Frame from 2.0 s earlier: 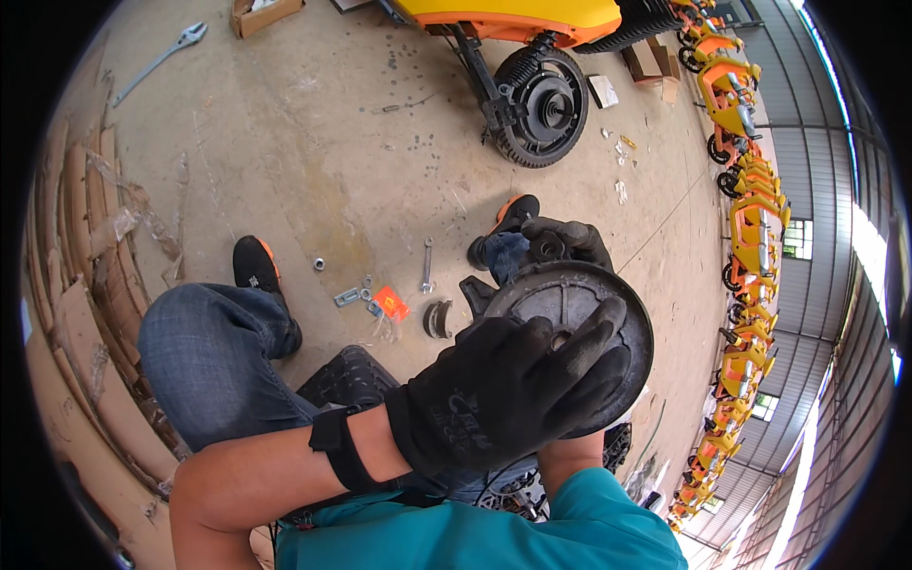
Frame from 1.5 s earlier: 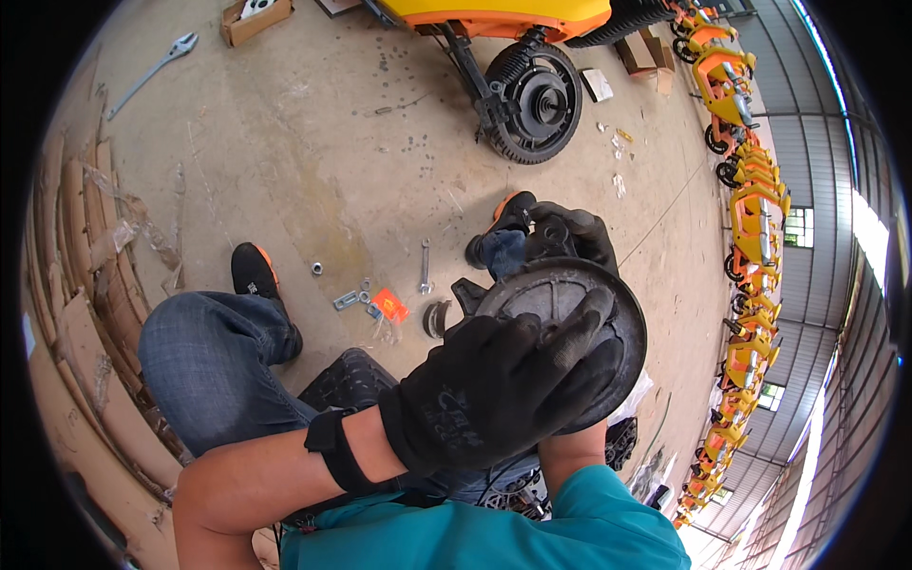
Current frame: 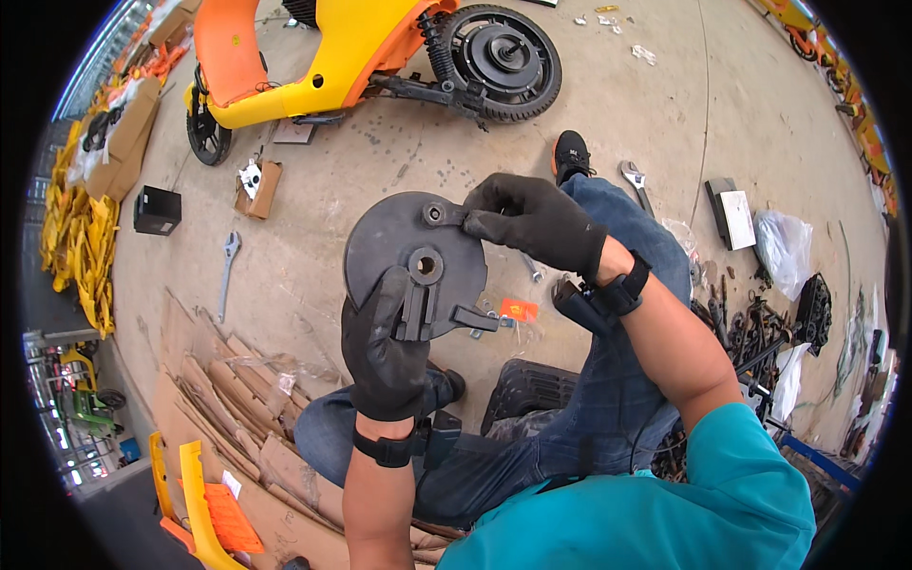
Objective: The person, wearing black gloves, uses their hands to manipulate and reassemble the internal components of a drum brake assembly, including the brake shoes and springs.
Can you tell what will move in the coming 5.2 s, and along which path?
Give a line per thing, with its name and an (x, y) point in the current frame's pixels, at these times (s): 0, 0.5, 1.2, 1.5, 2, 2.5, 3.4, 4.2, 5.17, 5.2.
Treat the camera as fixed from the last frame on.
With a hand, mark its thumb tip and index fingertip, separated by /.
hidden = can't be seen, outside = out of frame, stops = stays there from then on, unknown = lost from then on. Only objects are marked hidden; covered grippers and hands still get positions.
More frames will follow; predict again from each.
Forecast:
round black drum brake backing plate: (416, 265) (407, 265) (446, 253) (467, 234) (487, 267) (473, 271) (456, 270) stops
flat metal brake lever arm: (456, 217) (471, 203) (503, 186) (525, 174) (549, 180) (521, 176) (492, 227) (488, 225) (479, 251) (479, 251)
left hand: (417, 306)/(404, 271) (411, 295)/(398, 259) (481, 288)/(465, 229) (503, 297)/(449, 234) (458, 312)/(463, 270) (479, 310)/(474, 271) (471, 300)/(430, 241) (472, 302)/(438, 247) (467, 301)/(423, 243) (468, 301)/(422, 242)
right hand: (466, 226)/(470, 222) (500, 208)/(497, 220) (483, 215)/(477, 222) (501, 198)/(497, 197) (517, 219)/(500, 208) (500, 203)/(505, 203) (477, 255)/(470, 234) (472, 253)/(478, 249) (474, 257)/(464, 235) (474, 256)/(464, 234)

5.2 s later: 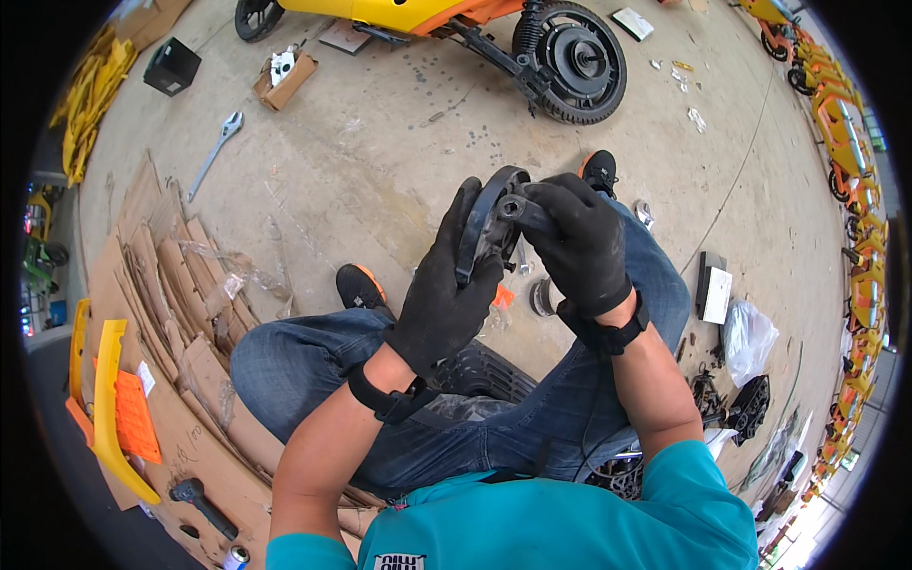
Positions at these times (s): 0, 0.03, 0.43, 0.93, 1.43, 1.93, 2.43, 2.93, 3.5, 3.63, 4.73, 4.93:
round black drum brake backing plate: (492, 225) (492, 225) (492, 224) (498, 229) (491, 227) (491, 234) (505, 249) (505, 245) (491, 207) (509, 187) (452, 196) (439, 188)
flat metal brake lever arm: (530, 215) (530, 215) (556, 182) (546, 187) (543, 201) (540, 204) (535, 201) (545, 193) (558, 167) (566, 161) (536, 164) (541, 169)
left hand: (492, 260)/(470, 185) (492, 260)/(470, 184) (496, 257)/(472, 179) (490, 268)/(476, 190) (491, 260)/(472, 186) (497, 270)/(489, 195) (503, 295)/(509, 217) (497, 278)/(499, 217) (462, 234)/(442, 190) (478, 231)/(425, 172) (461, 237)/(458, 186) (431, 257)/(435, 216)
right hand: (521, 219)/(523, 194) (522, 219)/(524, 193) (532, 198)/(520, 197) (523, 207)/(519, 216) (518, 217)/(523, 192) (523, 221)/(522, 187) (521, 224)/(522, 188) (530, 215)/(534, 184) (545, 184)/(535, 189) (544, 176)/(541, 180) (533, 189)/(516, 192) (561, 177)/(532, 178)

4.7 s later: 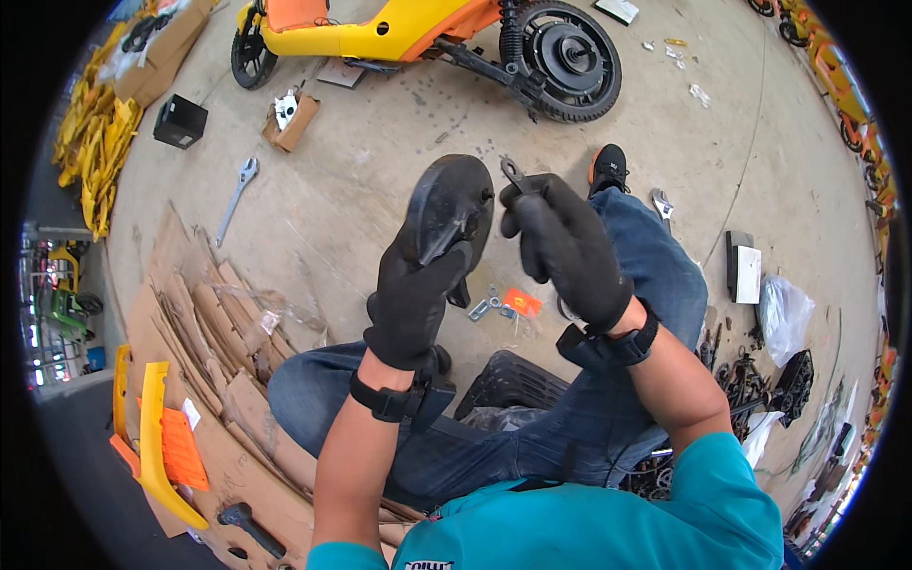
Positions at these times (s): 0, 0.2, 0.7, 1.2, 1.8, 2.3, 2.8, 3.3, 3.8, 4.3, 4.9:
round black drum brake backing plate: (450, 221) (436, 215) (437, 223) (436, 222) (436, 226) (440, 230) (437, 228) (447, 237) (451, 244) stops
flat metal brake lever arm: (519, 180) (526, 182) (510, 215) (505, 207) (501, 213) (511, 216) (507, 218) (520, 238) (524, 241) stops
left hand: (462, 259)/(456, 210) (438, 281)/(435, 243) (398, 266)/(414, 241) (396, 265)/(416, 238) (400, 272)/(408, 240) (403, 279)/(413, 254) (380, 264)/(401, 241) (404, 268)/(419, 243) (409, 274)/(423, 253) (415, 283)/(429, 253) (424, 294)/(425, 250)
right hand: (517, 205)/(505, 209) (545, 188)/(520, 192) (529, 217)/(511, 206) (521, 202)/(514, 208) (513, 211)/(519, 228) (519, 214)/(530, 226) (516, 218)/(514, 225) (512, 225)/(501, 224) (517, 234)/(508, 231) (518, 241)/(513, 226) (527, 251)/(512, 241)

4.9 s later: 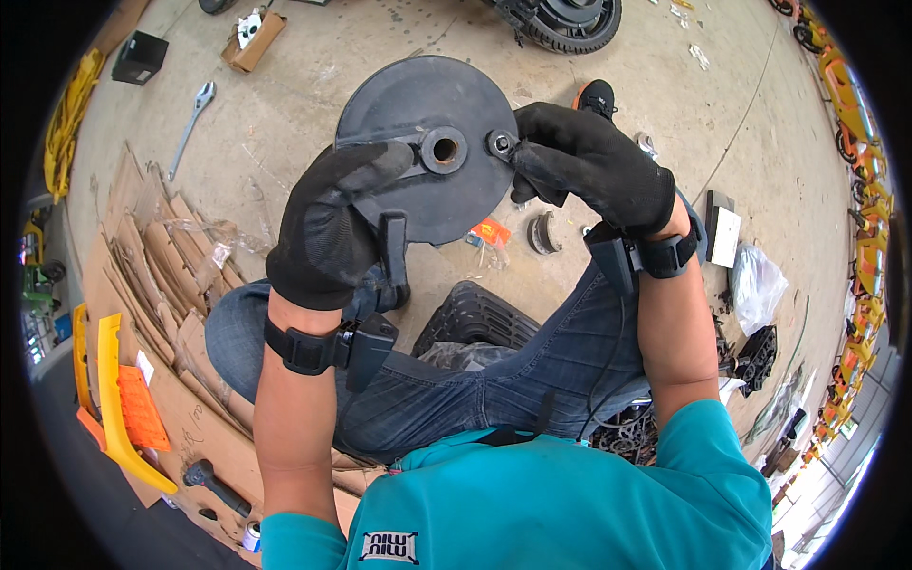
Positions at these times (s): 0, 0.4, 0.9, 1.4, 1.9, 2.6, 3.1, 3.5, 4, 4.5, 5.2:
round black drum brake backing plate: (426, 148) (425, 148) (423, 147) (421, 143) (420, 141) (421, 136) (449, 143) (531, 245) (500, 212) (493, 196) (545, 230)
flat metal brake lever arm: (514, 155) (515, 153) (513, 152) (507, 149) (507, 148) (506, 144) (534, 140) hidden hidden hidden hidden
left hand: (384, 206)/(389, 151) (386, 210)/(385, 155) (382, 208)/(385, 164) (345, 186)/(376, 159) (362, 187)/(377, 166) (363, 195)/(379, 172) (425, 226)/(415, 132) (506, 314)/(489, 136) (470, 296)/(458, 146) (475, 280)/(482, 137) (514, 302)/(524, 165)
right hand: (517, 157)/(495, 148) (516, 153)/(496, 140) (515, 152)/(494, 144) (506, 144)/(490, 145) (503, 138)/(488, 141) (499, 137)/(483, 131) (527, 150)/(515, 114) (560, 175)/(566, 125) (543, 175)/(529, 116) (555, 167)/(527, 112) (566, 172)/(544, 109)

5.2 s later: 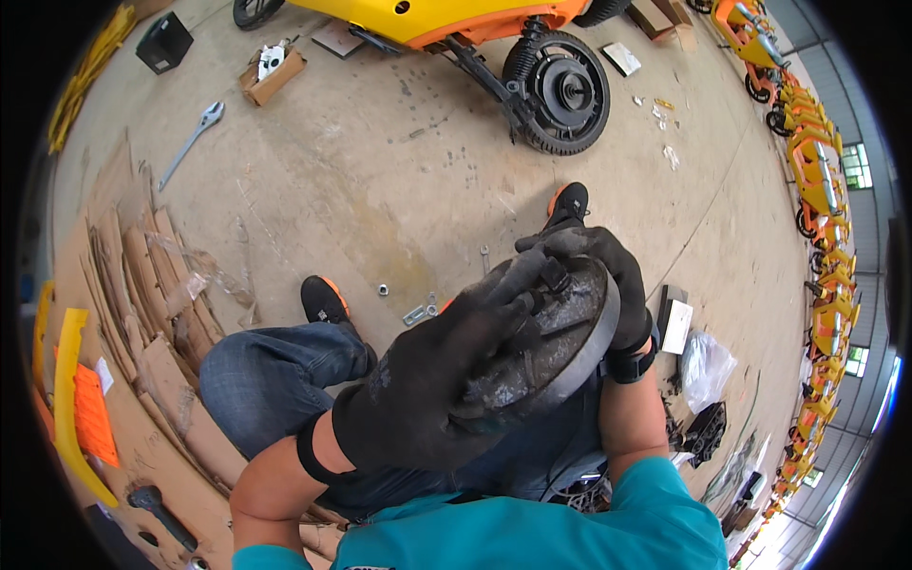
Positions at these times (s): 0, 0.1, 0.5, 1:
round black drum brake backing plate: (539, 342) (547, 338) (561, 341) (562, 335)
left hand: (510, 394)/(539, 300) (523, 399)/(545, 300) (541, 410)/(545, 296) (530, 409)/(537, 290)
right hand: (557, 295)/(547, 240) (549, 294)/(547, 247) (549, 274)/(515, 248) (531, 285)/(506, 249)

